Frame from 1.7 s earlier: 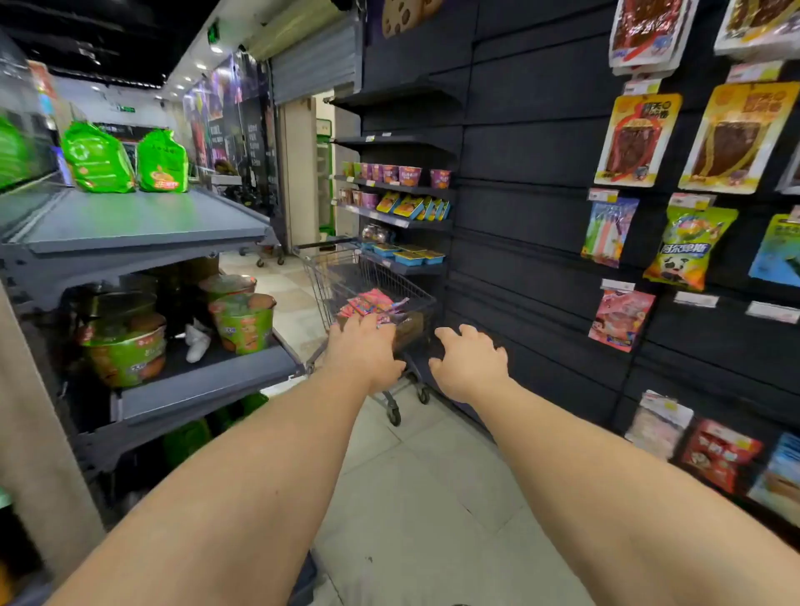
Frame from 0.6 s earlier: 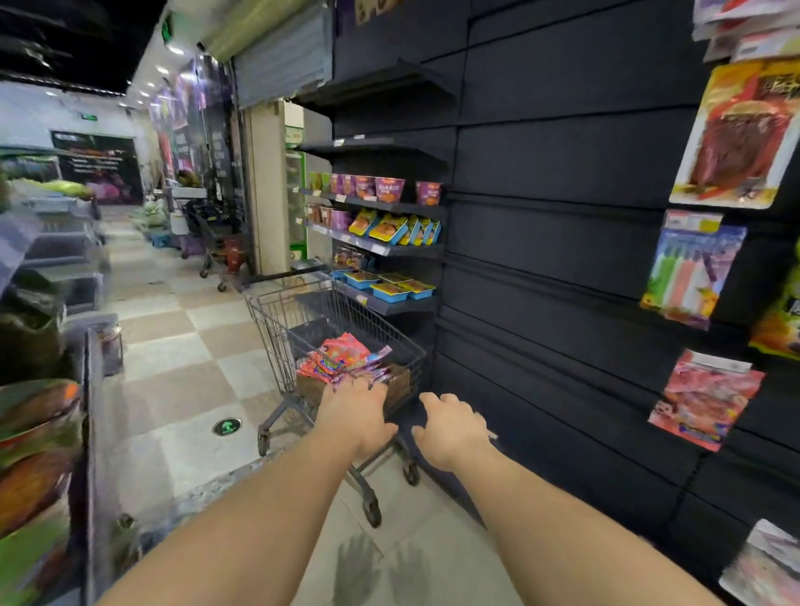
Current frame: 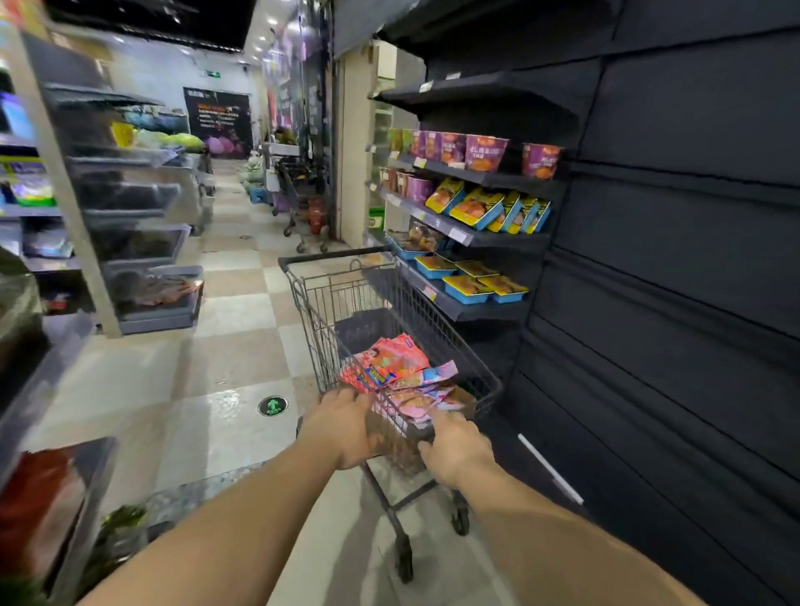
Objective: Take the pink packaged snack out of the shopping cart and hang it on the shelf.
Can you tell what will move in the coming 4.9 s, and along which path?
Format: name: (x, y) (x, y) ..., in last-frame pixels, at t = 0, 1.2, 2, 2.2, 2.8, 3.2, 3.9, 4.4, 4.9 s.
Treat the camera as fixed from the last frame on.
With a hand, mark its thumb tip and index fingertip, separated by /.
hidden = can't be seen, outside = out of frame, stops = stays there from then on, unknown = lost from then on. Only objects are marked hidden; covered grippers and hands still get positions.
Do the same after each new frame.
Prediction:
coral-pink bubble candy packet: (385, 362) (385, 362) (383, 364) (379, 368) (370, 366) (383, 358) (492, 393) (630, 564) outside
coral-pink bubble candy packet: hidden hidden (396, 342) (394, 348) (393, 352) (407, 339) (486, 349) (613, 532) outside
left hand: (384, 435)/(372, 396) (383, 339)/(381, 327) (385, 346)/(384, 346) (389, 348)/(382, 350) (380, 347)/(371, 351) (389, 338)/(387, 339) (503, 361)/(504, 363) (656, 510)/(657, 511) outside
right hand: (421, 439)/(430, 411) (405, 347)/(415, 341) (403, 359)/(411, 370) (399, 366)/(405, 370) (402, 359)/(408, 374) (414, 353)/(417, 356) (517, 362)/(510, 387) (704, 598)/(710, 599) outside

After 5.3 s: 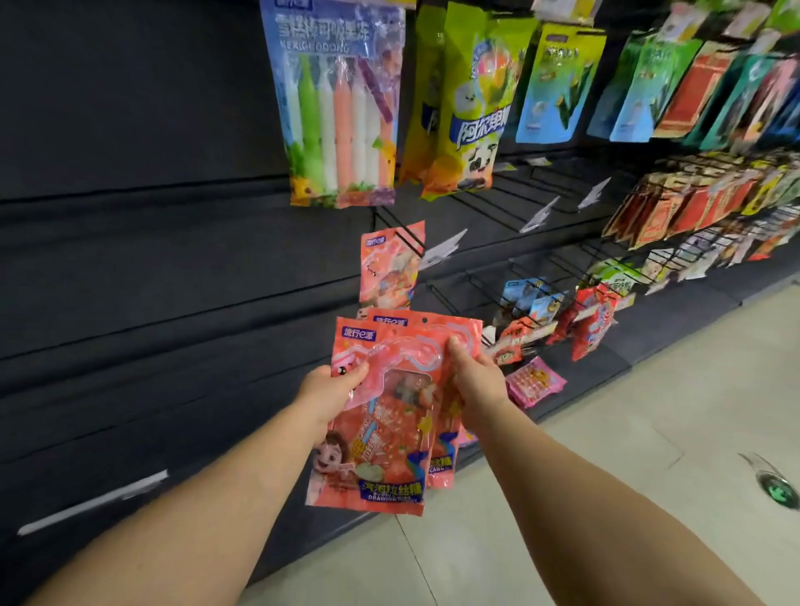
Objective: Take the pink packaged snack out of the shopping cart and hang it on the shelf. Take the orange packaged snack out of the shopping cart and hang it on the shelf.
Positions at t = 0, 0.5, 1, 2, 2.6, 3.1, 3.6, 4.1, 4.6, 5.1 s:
coral-pink bubble candy packet: (378, 416) (405, 381) (401, 370) (442, 325) (440, 320) (440, 321) (414, 289) (416, 298) stops
coral-pink bubble candy packet: (444, 397) (472, 336) (471, 304) (452, 251) (452, 251) (452, 251) hidden hidden hidden hidden
left hand: (370, 359)/(356, 371) (388, 338)/(374, 355) (380, 330)/(369, 349) (429, 285)/(411, 305) (424, 260)/(403, 298) (419, 263)/(399, 303) (400, 299)/(364, 317) (287, 441)/(232, 428) unknown
right hand: (445, 338)/(442, 350) (454, 297)/(451, 314) (452, 266)/(451, 280) (446, 275)/(446, 286) (440, 266)/(441, 276) (441, 266)/(446, 276) (440, 287)/(455, 294) (293, 430)/(269, 390) unknown

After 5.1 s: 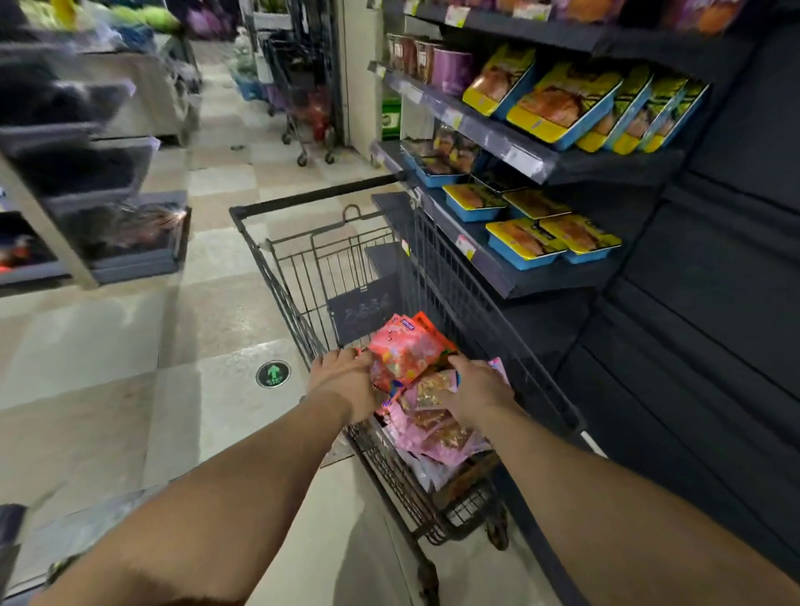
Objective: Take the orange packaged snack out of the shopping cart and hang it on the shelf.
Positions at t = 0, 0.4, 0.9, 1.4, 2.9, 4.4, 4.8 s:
coral-pink bubble candy packet: hidden hidden (379, 327) (379, 344) outside hidden hidden
coral-pink bubble candy packet: (402, 350) (402, 350) (402, 350) (395, 352) outside hidden hidden
left hand: (388, 392)/(375, 353) (385, 349)/(374, 326) (380, 332)/(379, 330) (386, 332)/(381, 338) outside unknown
right hand: (436, 389)/(450, 355) (440, 343)/(452, 325) (425, 344)/(436, 347) (412, 342)/(423, 352) outside unknown

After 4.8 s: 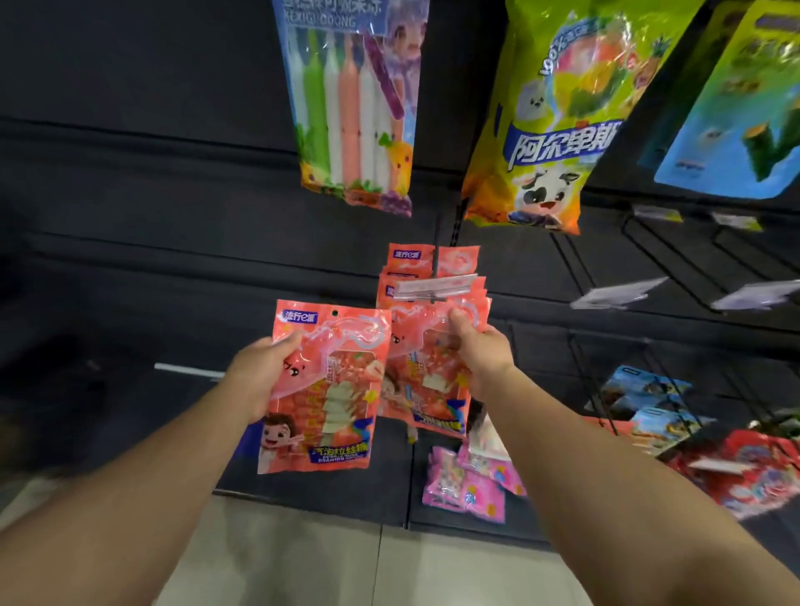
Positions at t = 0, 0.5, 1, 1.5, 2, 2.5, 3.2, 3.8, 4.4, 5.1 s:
coral-pink bubble candy packet: (325, 387) (333, 393) (388, 381) (418, 358) (422, 332) (439, 327) stops
coral-pink bubble candy packet: (432, 365) (432, 358) (441, 309) hidden hidden hidden hidden hidden hidden hidden
left hand: (305, 329)/(304, 349) (312, 340)/(314, 351) (370, 331)/(372, 342) (416, 302)/(402, 320) (407, 319)/(369, 325) (242, 413)/(219, 377) outside outside outside outside
right hand: (449, 308)/(447, 326) (448, 309)/(445, 325) (450, 312)/(436, 331) (451, 302)/(452, 309) (458, 317)/(480, 328) (256, 411)/(264, 369) outside outside outside outside

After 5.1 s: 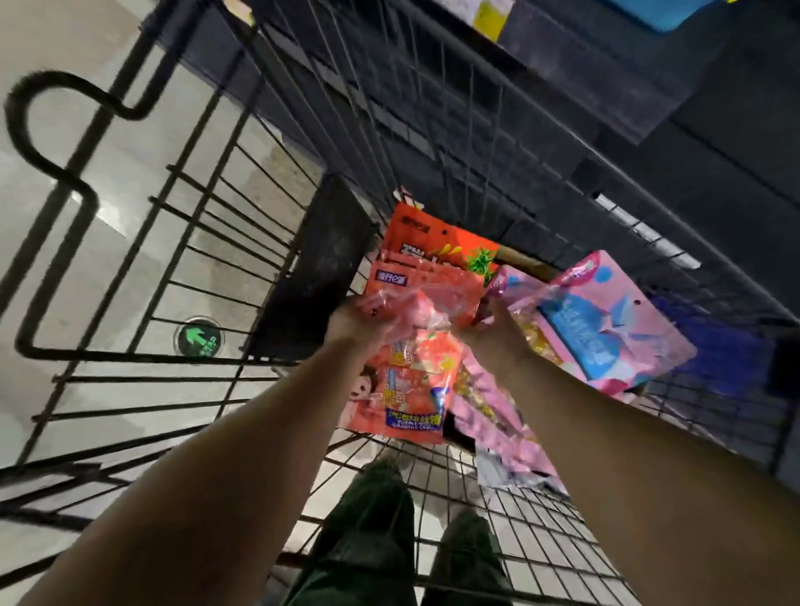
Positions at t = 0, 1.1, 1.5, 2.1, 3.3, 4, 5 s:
coral-pink bubble candy packet: (394, 356) (403, 347) (723, 377) outside outside outside outside
coral-pink bubble candy packet: (422, 347) (529, 385) outside outside outside outside outside
left hand: (405, 312)/(383, 306) (413, 277)/(414, 299) (798, 278)/(763, 297) unknown
right hand: (452, 335)/(468, 311) (567, 327)/(557, 340) outside unknown

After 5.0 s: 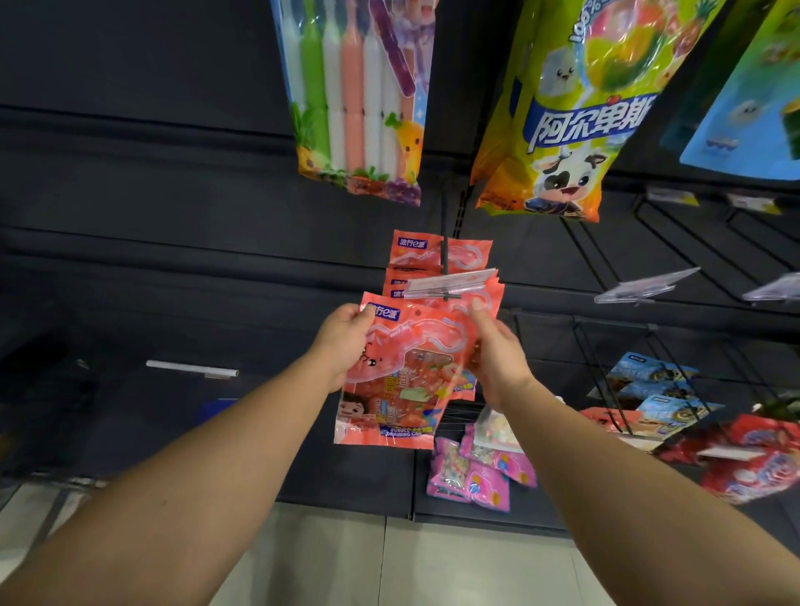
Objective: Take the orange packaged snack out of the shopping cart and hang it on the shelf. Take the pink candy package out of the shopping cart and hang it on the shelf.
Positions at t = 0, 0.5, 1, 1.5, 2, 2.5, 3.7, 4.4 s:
coral-pink bubble candy packet: (402, 372) (429, 358) (432, 349) (435, 354) (433, 338) hidden hidden hidden
left hand: (370, 305)/(380, 316) (420, 299)/(413, 300) (424, 301)/(418, 297) (427, 292)/(410, 298) (338, 361)/(308, 329) outside outside outside
right hand: (465, 304)/(457, 322) (462, 299)/(463, 306) (465, 305)/(465, 306) (463, 291)/(469, 301) (355, 380)/(366, 375) outside outside outside

